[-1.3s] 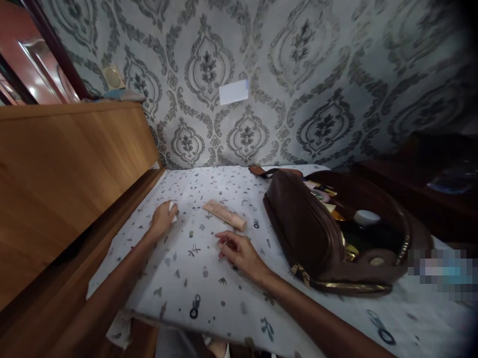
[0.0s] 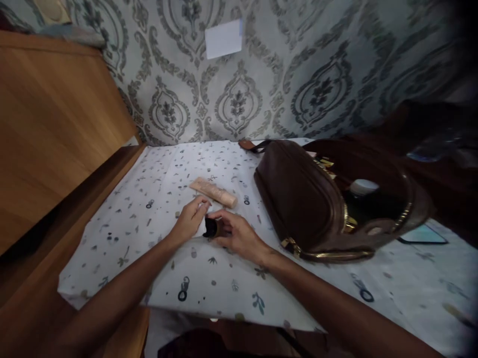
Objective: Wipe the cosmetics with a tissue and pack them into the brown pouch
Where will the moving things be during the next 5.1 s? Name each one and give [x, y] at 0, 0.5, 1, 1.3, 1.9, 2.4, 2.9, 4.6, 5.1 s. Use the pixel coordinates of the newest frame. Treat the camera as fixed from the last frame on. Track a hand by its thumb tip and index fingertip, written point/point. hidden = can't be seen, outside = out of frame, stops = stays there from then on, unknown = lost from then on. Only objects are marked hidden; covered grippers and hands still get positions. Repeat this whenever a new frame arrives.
white tissue: [201, 225] [205, 228] [210, 228] [204, 218] [211, 225] [204, 233] [202, 229] hidden [201, 224]
small jar with black lid: [211, 227] [211, 223] [218, 217] [217, 213] [219, 218] [211, 229] [211, 217] [220, 207] [208, 223]
left hand: [208, 203]/[208, 210] [210, 205]/[213, 213] [222, 240]/[226, 210] [213, 221]/[222, 208] [223, 226]/[223, 213] [210, 209]/[206, 223] [209, 202]/[209, 218] unknown
right hand: [211, 241]/[208, 220] [209, 235]/[209, 218] [213, 219]/[210, 214] [214, 224]/[210, 210] [224, 230]/[212, 200] [220, 233]/[207, 209] [211, 228]/[209, 205] [216, 217]/[217, 204] [208, 237]/[207, 213]

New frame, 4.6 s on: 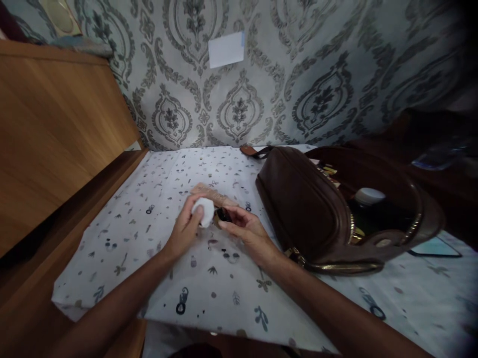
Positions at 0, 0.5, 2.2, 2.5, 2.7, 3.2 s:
small jar with black lid: [222, 215] [212, 232] [208, 232] [212, 223] [217, 217] [218, 218]
right hand: [217, 224]/[219, 210] [209, 244]/[208, 220] [210, 245]/[208, 222] [214, 232]/[214, 216] [217, 224]/[219, 213] [215, 227]/[222, 213]

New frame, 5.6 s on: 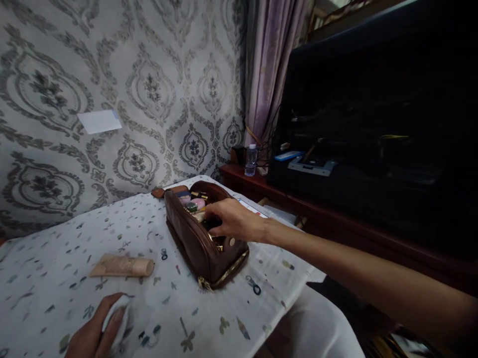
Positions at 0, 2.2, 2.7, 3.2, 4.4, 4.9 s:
white tissue: hidden hidden hidden [122, 320] [98, 301] [107, 308]
right hand: [210, 233]/[205, 224] [208, 233]/[204, 222] [209, 235]/[201, 224] [213, 238]/[204, 225] [200, 269]/[195, 275] [133, 278]/[134, 268]

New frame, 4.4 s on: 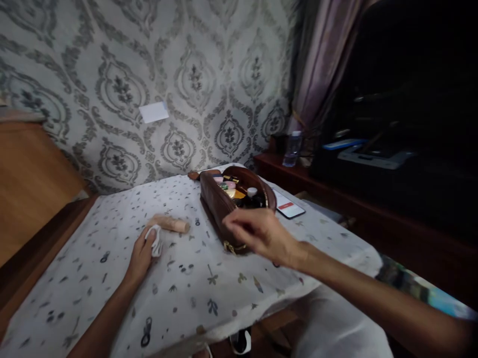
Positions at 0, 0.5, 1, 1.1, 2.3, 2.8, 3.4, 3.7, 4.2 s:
white tissue: [155, 240] [161, 244] [168, 238] [160, 237] [132, 244] [130, 241] [146, 237] [159, 246] [158, 247]
beige cosmetic tube: [169, 224] [163, 225] [173, 245] [169, 244] [156, 240] [157, 240] [160, 247] [169, 246] [168, 249]
left hand: [154, 229]/[157, 228] [162, 239]/[165, 237] [171, 239]/[173, 242] [164, 236]/[165, 238] [144, 230]/[141, 232] [137, 225]/[137, 233] [145, 231]/[146, 239] [161, 240]/[165, 238] [160, 242]/[160, 243]
right hand: [229, 225]/[224, 230] [176, 232]/[176, 227] [174, 253]/[174, 242] [173, 255]/[174, 242] [168, 244]/[168, 230] [167, 239]/[168, 236] [163, 244]/[161, 243] [161, 261]/[169, 230] [165, 267]/[166, 232]

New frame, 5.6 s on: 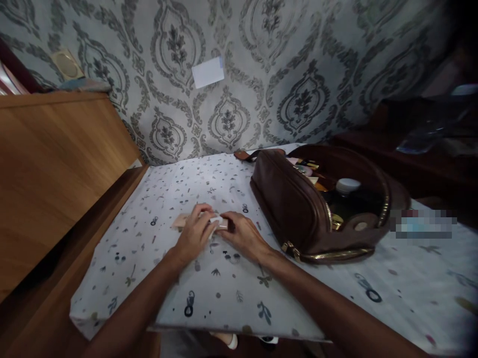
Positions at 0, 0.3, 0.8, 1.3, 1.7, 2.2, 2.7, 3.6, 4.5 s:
white tissue: [215, 222] [220, 225] [181, 217] [182, 215] [185, 209] [217, 218] [182, 214] [206, 216] [185, 227]
beige cosmetic tube: [187, 222] [188, 220] [204, 224] [204, 223] [204, 220] [202, 216] [204, 218] [210, 220] [205, 226]
left hand: [215, 221]/[217, 220] [217, 223]/[221, 223] [182, 207]/[183, 214] [183, 210]/[187, 210] [181, 207]/[188, 203] [210, 221]/[219, 214] [178, 212]/[186, 206] [200, 219]/[210, 211] [180, 230]/[187, 214]
right hand: [221, 231]/[218, 218] [223, 231]/[219, 220] [220, 230]/[220, 224] [220, 228]/[221, 226] [220, 221]/[218, 216] [219, 225]/[222, 217] [221, 227]/[222, 219] [219, 229]/[217, 218] [211, 233]/[219, 225]

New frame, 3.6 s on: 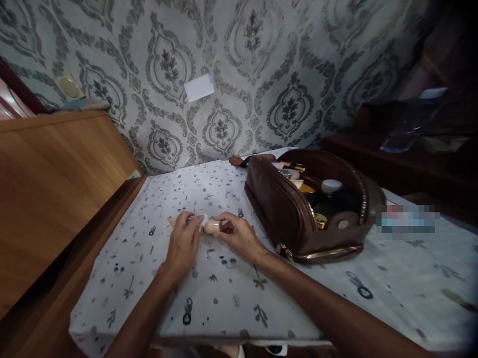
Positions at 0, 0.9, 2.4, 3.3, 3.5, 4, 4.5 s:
white tissue: [202, 222] [182, 234] [192, 234] [203, 239] [210, 238] [168, 246] [201, 240]
beige cosmetic tube: [206, 226] [202, 231] [203, 236] [193, 237] [181, 238] [194, 239] [194, 238]
left hand: [196, 225]/[205, 217] [178, 237]/[184, 220] [185, 239]/[194, 229] [195, 242]/[204, 231] [201, 243]/[212, 232] [163, 244]/[171, 235] [194, 243]/[202, 234]
right hand: [215, 234]/[213, 223] [208, 239]/[215, 231] [210, 242]/[213, 233] [210, 246]/[210, 235] [210, 245]/[208, 236] [206, 242]/[210, 239] [205, 244]/[212, 241]

